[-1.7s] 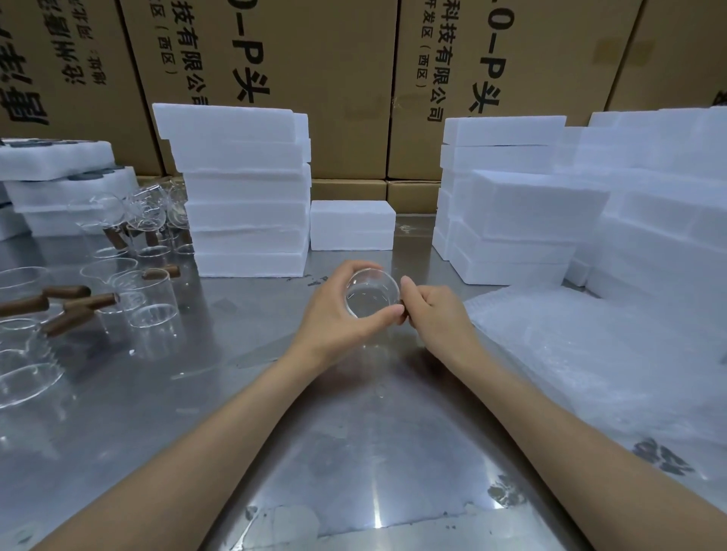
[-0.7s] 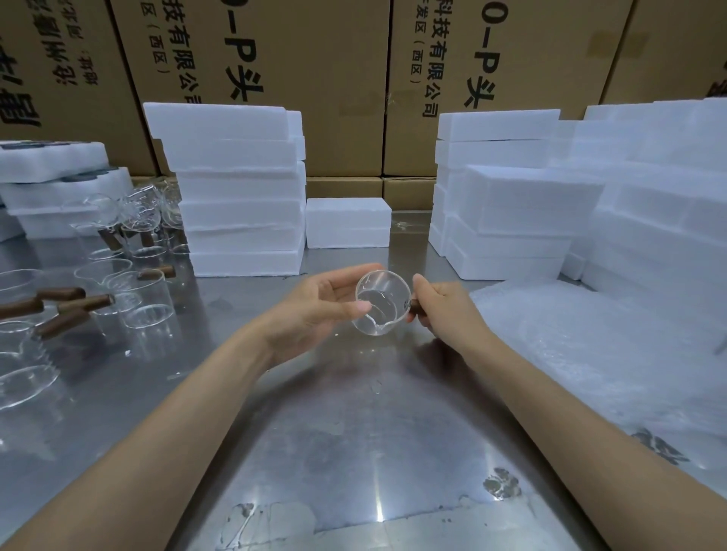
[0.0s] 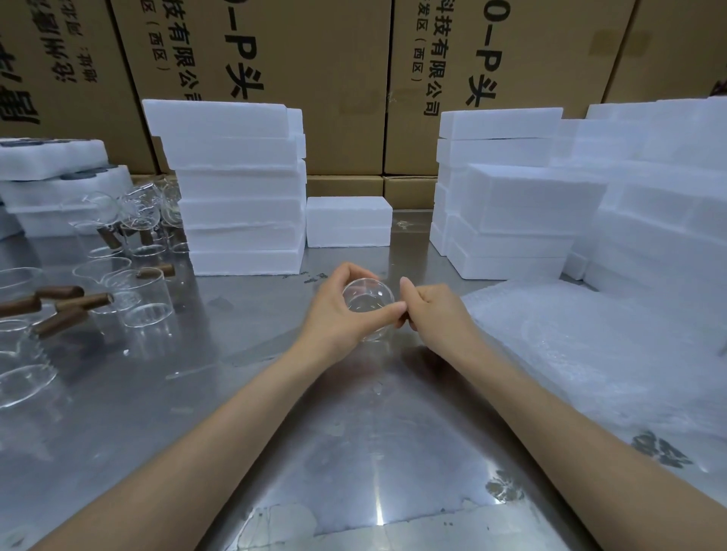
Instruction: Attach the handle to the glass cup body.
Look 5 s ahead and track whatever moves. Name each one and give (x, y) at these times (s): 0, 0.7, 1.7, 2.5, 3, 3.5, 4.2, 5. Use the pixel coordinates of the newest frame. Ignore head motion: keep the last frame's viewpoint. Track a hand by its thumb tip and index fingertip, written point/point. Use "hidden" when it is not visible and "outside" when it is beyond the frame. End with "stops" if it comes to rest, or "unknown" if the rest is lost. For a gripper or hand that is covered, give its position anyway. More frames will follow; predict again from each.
glass cup with wooden handle: (369, 304) (377, 299) (385, 292) (386, 290) (382, 294) (383, 288) (381, 288) (378, 278)
left hand: (404, 305)/(377, 284) (396, 270)/(395, 289) (378, 264)/(391, 255) (423, 312)/(389, 265) (391, 258)/(375, 248) (397, 293)/(397, 287) (385, 293)/(390, 268) (380, 306)/(365, 251)
right hand: (405, 277)/(398, 325) (409, 265)/(405, 317) (408, 302)/(413, 321) (408, 310)/(412, 324) (415, 272)/(407, 316) (387, 297)/(415, 315) (399, 315)/(432, 315) (414, 256)/(407, 272)

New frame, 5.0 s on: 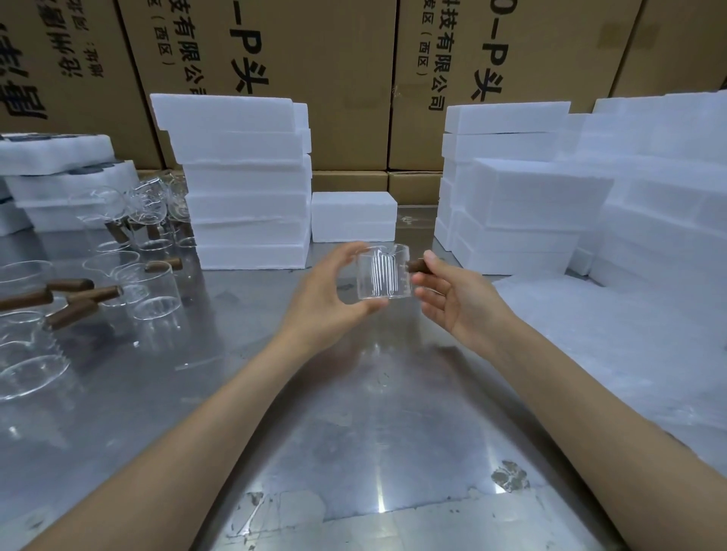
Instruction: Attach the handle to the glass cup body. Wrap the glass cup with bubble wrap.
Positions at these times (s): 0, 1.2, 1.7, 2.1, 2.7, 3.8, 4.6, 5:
glass cup with wooden handle: (384, 272) (395, 269) (399, 261) (388, 266) (381, 265) (392, 305) stops
bubble wrap sheet: hidden hidden hidden hidden hidden (567, 337) (417, 224) (364, 240)
left hand: (386, 300)/(370, 244) (392, 287)/(379, 226) (403, 288)/(386, 244) (395, 284)/(382, 229) (375, 259)/(381, 255) (384, 278)/(367, 260) (418, 269)/(411, 249) (297, 216)/(315, 214)
right hand: (420, 250)/(412, 265) (375, 277)/(395, 262) (411, 261)/(375, 273) (379, 272)/(392, 259) (393, 261)/(374, 262) (477, 293)/(492, 279) (397, 259)/(389, 245) (439, 233)/(450, 228)

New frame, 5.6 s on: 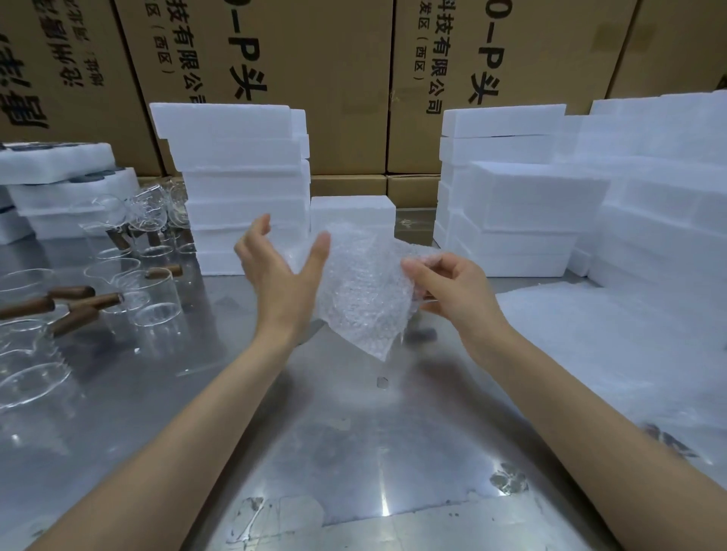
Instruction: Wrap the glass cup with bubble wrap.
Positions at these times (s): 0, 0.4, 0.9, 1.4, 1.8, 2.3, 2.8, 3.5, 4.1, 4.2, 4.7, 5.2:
glass cup with wooden handle: (388, 310) (388, 310) (388, 310) (376, 302) (373, 272) (364, 278) (374, 272) (385, 266) (390, 274) (384, 277) (376, 293) (318, 261)
bubble wrap sheet: (361, 286) (368, 288) (346, 259) (348, 258) (361, 288) (362, 297) (347, 265) (401, 282) (407, 290) (407, 292) (411, 299) (358, 224)
left hand: (328, 230)/(276, 214) (391, 296)/(377, 239) (289, 231)/(281, 229) (311, 251)/(301, 245) (334, 252)/(328, 259) (363, 246)/(355, 256) (424, 268)/(433, 253) (319, 233)/(376, 249) (366, 310)/(365, 251) (366, 311)/(361, 256) (373, 325)/(370, 266) (340, 262)/(337, 258)
right hand: (402, 260)/(408, 271) (417, 241)/(389, 277) (431, 244)/(415, 272) (412, 271)/(411, 289) (415, 256)/(412, 265) (373, 280)/(385, 275) (396, 267)/(398, 269) (409, 275)/(402, 277) (418, 274)/(416, 277) (413, 281)/(410, 280) (419, 289)/(408, 288) (471, 218)/(470, 215)

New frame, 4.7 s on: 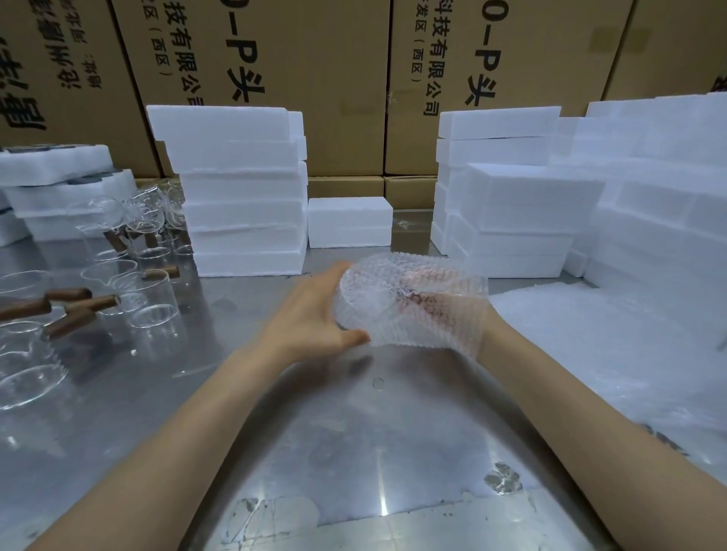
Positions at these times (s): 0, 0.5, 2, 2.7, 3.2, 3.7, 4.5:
glass cup with wooden handle: (370, 294) (315, 262) (368, 321) (368, 319) (364, 319) (373, 330) (371, 323)
bubble wrap sheet: (407, 300) (354, 226) (350, 291) (368, 311) (364, 315) (373, 327) (376, 319)
left hand: (370, 326)/(366, 267) (336, 264)/(334, 259) (391, 327)/(395, 294) (383, 319)/(364, 300) (386, 305)/(371, 301) (395, 329)/(377, 312) (319, 255)/(341, 269)
right hand: (415, 290)/(405, 290) (466, 220)/(465, 217) (378, 297)/(380, 311) (375, 301)/(380, 299) (396, 304)/(364, 291) (394, 307)/(373, 310) (433, 272)/(411, 281)

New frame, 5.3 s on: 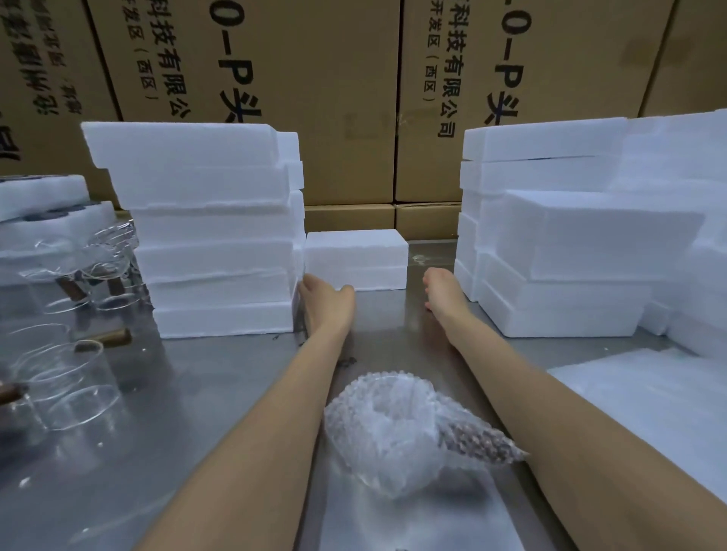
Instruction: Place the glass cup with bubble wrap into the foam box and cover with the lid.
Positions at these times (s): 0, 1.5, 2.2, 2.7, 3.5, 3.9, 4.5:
glass cup with wooden handle: (389, 435) (389, 435) (389, 435) (389, 435) (393, 447) (421, 306) (373, 345)
bubble wrap sheet: (398, 432) (398, 432) (398, 432) (398, 432) (393, 443) (412, 302) (369, 339)
white foam box lid: (356, 249) (375, 268) (392, 332) (409, 353) (384, 319) (290, 244) (312, 245)
white foam box base: (358, 277) (376, 307) (397, 399) (424, 455) stops
left hand: (338, 288)/(318, 282) (333, 317)/(322, 301) (308, 396)/(303, 371) (319, 380)/(293, 356) (339, 339)/(306, 293) (256, 293)/(286, 292) (280, 295)/(301, 288)
right hand: (429, 278)/(425, 279) (447, 302)/(443, 307) (496, 350)/(468, 364) (518, 319)/(522, 356) (442, 408)/(453, 430) (477, 288)/(474, 309) (402, 311)/(411, 332)

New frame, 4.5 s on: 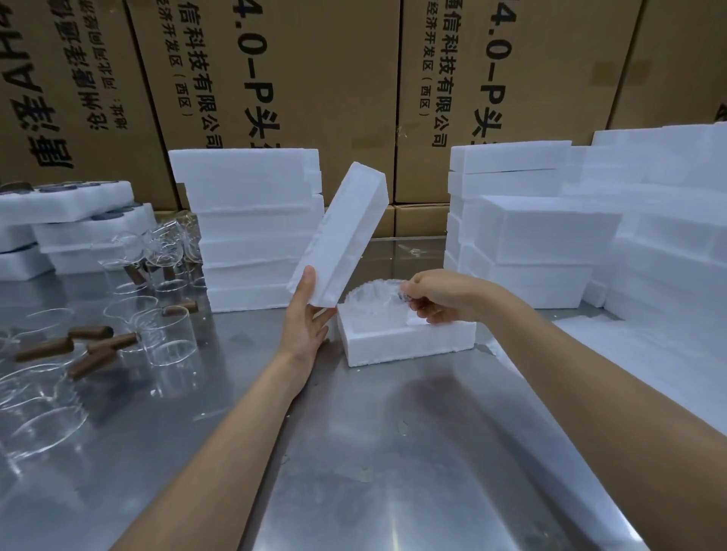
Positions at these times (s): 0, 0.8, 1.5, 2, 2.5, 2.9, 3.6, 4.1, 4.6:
white foam box lid: (343, 235) (392, 256) (400, 289) (402, 296) (406, 300) (402, 298) (547, 139) (559, 151) (549, 160)
white foam box base: (407, 337) (407, 337) (407, 337) (407, 337) (415, 344) (416, 340) (557, 186) (563, 187) (554, 194)
left hand: (320, 269)/(328, 269) (368, 287)/(335, 265) (370, 302)/(340, 258) (374, 308)/(349, 274) (365, 284)/(352, 274) (356, 291)/(366, 298) (475, 111)/(499, 144) (504, 137)/(517, 154) (495, 154)/(509, 164)
right hand: (401, 285)/(407, 299) (491, 246)/(478, 246) (457, 273)/(458, 275) (460, 281)/(460, 285) (458, 285)/(459, 289) (452, 278)/(444, 271) (602, 124)/(593, 112) (603, 134)/(595, 128) (615, 124)/(609, 139)

